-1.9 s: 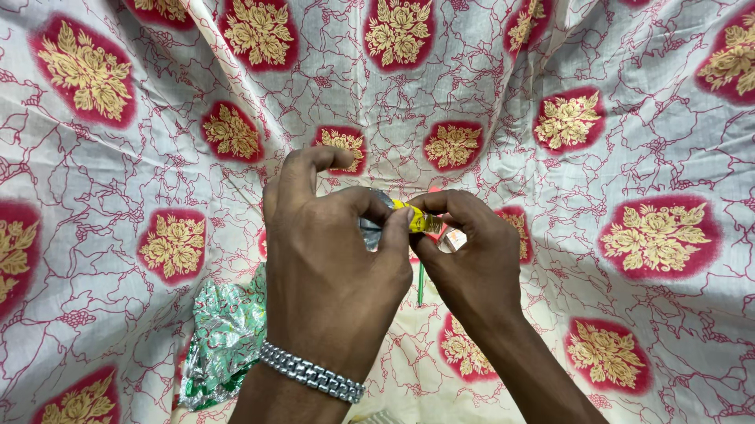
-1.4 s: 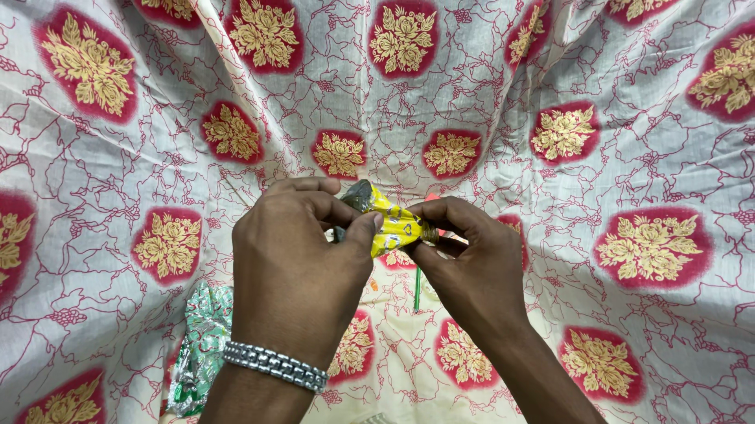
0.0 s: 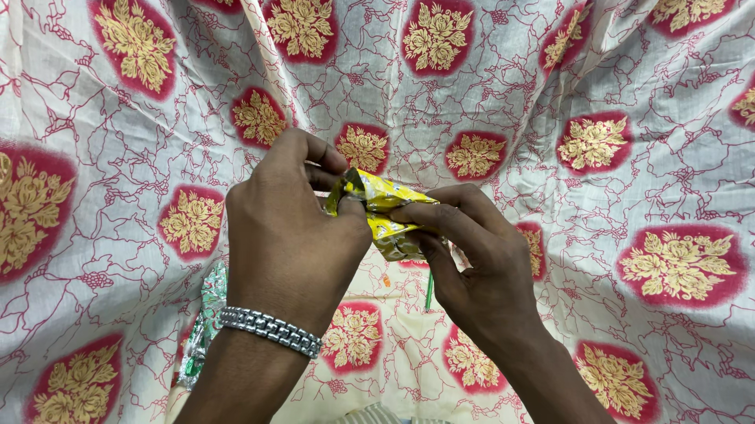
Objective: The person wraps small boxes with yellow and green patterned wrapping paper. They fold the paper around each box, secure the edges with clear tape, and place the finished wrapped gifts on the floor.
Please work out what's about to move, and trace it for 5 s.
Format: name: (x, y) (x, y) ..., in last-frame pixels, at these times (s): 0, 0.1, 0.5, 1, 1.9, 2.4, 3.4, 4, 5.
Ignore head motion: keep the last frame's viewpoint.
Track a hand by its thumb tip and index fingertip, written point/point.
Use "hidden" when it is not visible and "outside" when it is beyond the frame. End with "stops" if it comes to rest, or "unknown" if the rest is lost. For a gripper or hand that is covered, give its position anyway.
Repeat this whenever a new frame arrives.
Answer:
small box in yellow patterned wrapping paper: (383, 213) (386, 213) (403, 204) (404, 193) (411, 189) (427, 185) (430, 196) (417, 186) (409, 193)
left hand: (353, 191)/(335, 162) (350, 195)/(343, 170) (312, 173)/(315, 145) (366, 215)/(344, 178) (380, 221)/(375, 176) (396, 220)/(399, 167) (405, 222)/(407, 175) (392, 207)/(388, 166) (341, 141)/(326, 154)
right hand: (420, 240)/(403, 211) (417, 241)/(402, 212) (426, 229)/(417, 198) (424, 228)/(417, 190) (433, 217)/(426, 183) (439, 217)/(431, 177) (437, 225)/(427, 173) (475, 172)/(451, 163) (439, 223)/(459, 182)

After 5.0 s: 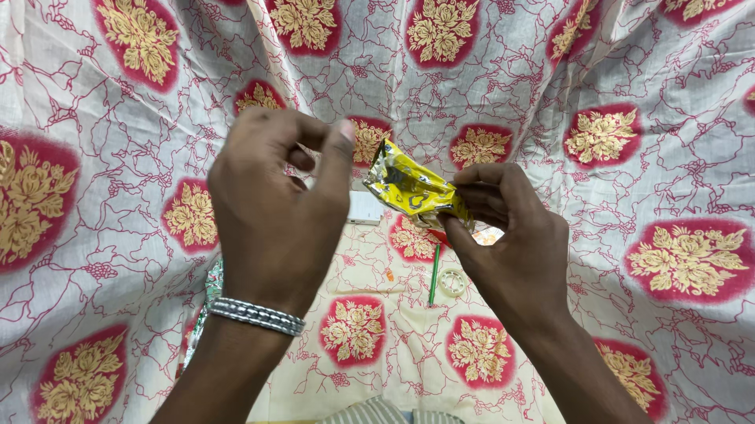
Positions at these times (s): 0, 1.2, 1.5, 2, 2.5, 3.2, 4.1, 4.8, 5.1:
small box in yellow patterned wrapping paper: (415, 188) (418, 183) (399, 190) (402, 193) (403, 198) (402, 204) (399, 204) (400, 201) (397, 209)
left hand: (350, 135)/(335, 148) (382, 143)/(354, 154) (348, 153)/(332, 161) (379, 182)/(367, 192) (377, 184)/(363, 195) (387, 187)/(380, 203) (376, 190)/(377, 194) (340, 177)/(337, 153) (368, 184)/(367, 167)
right hand: (445, 219)/(466, 178) (440, 214)/(473, 184) (431, 221)/(458, 189) (432, 220)/(456, 191) (430, 222)/(453, 198) (428, 225)/(447, 201) (423, 230)/(438, 206) (426, 233)/(450, 212) (424, 238)/(448, 214)

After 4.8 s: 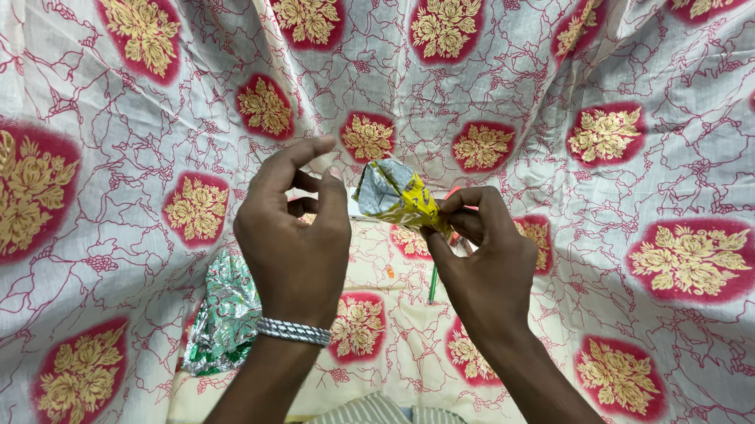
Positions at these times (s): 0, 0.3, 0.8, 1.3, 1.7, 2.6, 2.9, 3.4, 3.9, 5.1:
small box in yellow patterned wrapping paper: (401, 198) (398, 206) (437, 201) (405, 172) (421, 177) (438, 195) (418, 191) (403, 242) (406, 259) (401, 274)
left hand: (341, 174)/(338, 150) (370, 182)/(369, 164) (398, 229)/(400, 159) (368, 197)/(368, 139) (376, 201)/(384, 148) (390, 218)/(400, 159) (387, 222)/(375, 166) (388, 263)/(377, 232) (393, 275)/(386, 243) (384, 291)/(382, 259)
right hand: (428, 230)/(452, 210) (426, 235)/(450, 212) (444, 232)/(468, 193) (461, 182)/(473, 167) (435, 197)/(448, 189) (474, 187)/(486, 179) (474, 165)/(476, 159) (432, 234)/(436, 244) (416, 263)/(433, 259) (415, 273)/(421, 273)

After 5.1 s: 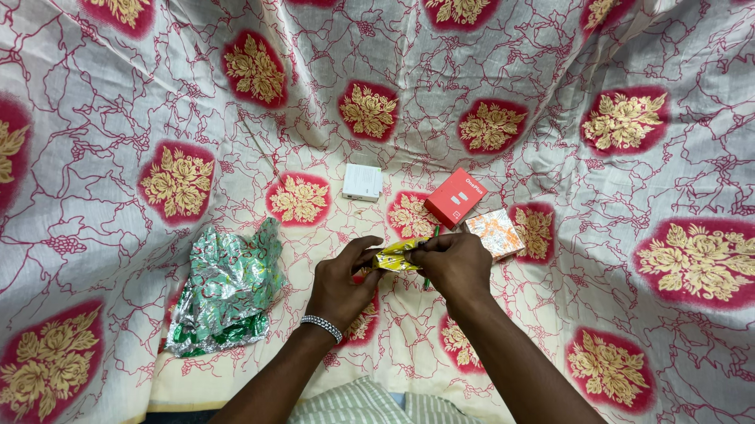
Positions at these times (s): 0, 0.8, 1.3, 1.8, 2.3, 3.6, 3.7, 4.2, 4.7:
left hand: (379, 273)/(377, 239) (367, 280)/(367, 249) (366, 280)/(365, 252) (378, 260)/(379, 253) (388, 256)/(392, 248) (361, 281)/(372, 260) stops
right hand: (413, 255)/(419, 255) (404, 262)/(422, 245) (405, 261)/(408, 256) (404, 255)/(407, 253) (405, 255)/(407, 253) (402, 252)/(417, 229) (403, 287)/(408, 243) (391, 269)/(393, 257) (400, 281)/(399, 249)

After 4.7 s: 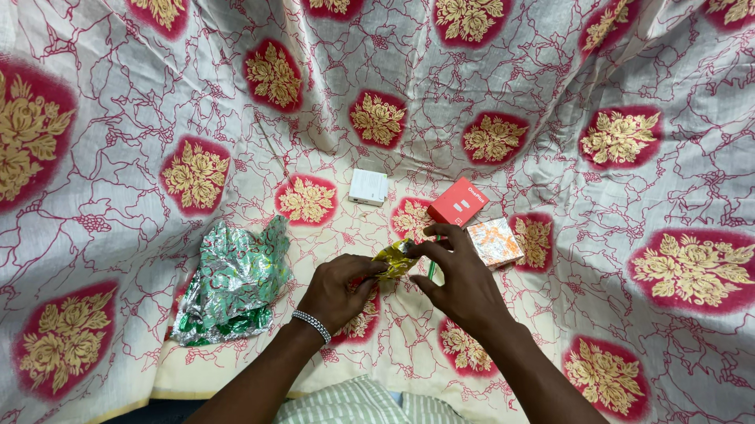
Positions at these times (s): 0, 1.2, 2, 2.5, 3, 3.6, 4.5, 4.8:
small box in yellow patterned wrapping paper: (395, 259) (399, 262) (398, 259) (398, 261) (397, 262) (394, 264) (413, 234) (433, 223)
left hand: (372, 284)/(381, 265) (373, 286)/(393, 268) (370, 286)/(397, 266) (370, 287)/(395, 267) (370, 286)/(395, 267) (371, 287)/(393, 271) (394, 247)/(402, 223) (434, 191)/(426, 205)
right hand: (410, 282)/(411, 251) (407, 275)/(400, 254) (420, 280)/(415, 263) (421, 280)/(413, 262) (421, 280)/(412, 264) (412, 280)/(406, 263) (420, 255)/(429, 218) (435, 235)/(448, 201)

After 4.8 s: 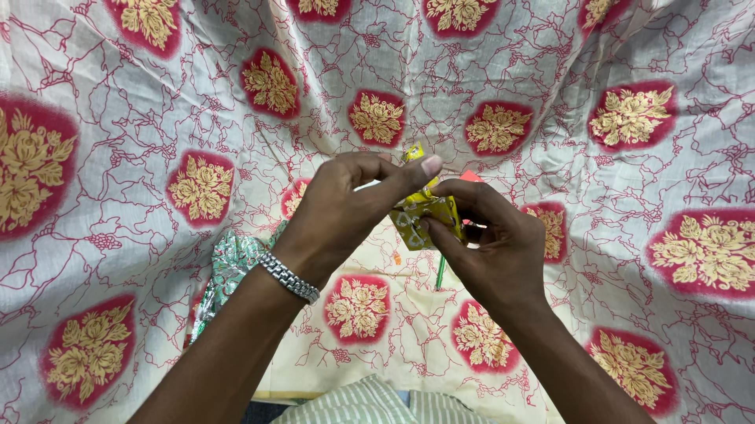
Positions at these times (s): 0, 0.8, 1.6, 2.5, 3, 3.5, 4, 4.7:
small box in yellow patterned wrapping paper: (425, 212) (422, 215) (429, 223) (432, 219) (440, 215) (449, 214) stops
left hand: (421, 180)/(416, 195) (408, 182)/(399, 189) (396, 202)/(399, 206) (397, 203)/(386, 187) (399, 196)/(390, 159) (419, 229)/(440, 176) (419, 235)/(439, 187) (423, 232)/(434, 175)
right hand: (428, 224)/(439, 190) (432, 235)/(441, 202) (439, 243)/(464, 209) (443, 237)/(445, 205) (454, 228)/(461, 195) (466, 227)/(474, 190) (467, 229)/(475, 193) (461, 232)/(466, 197)

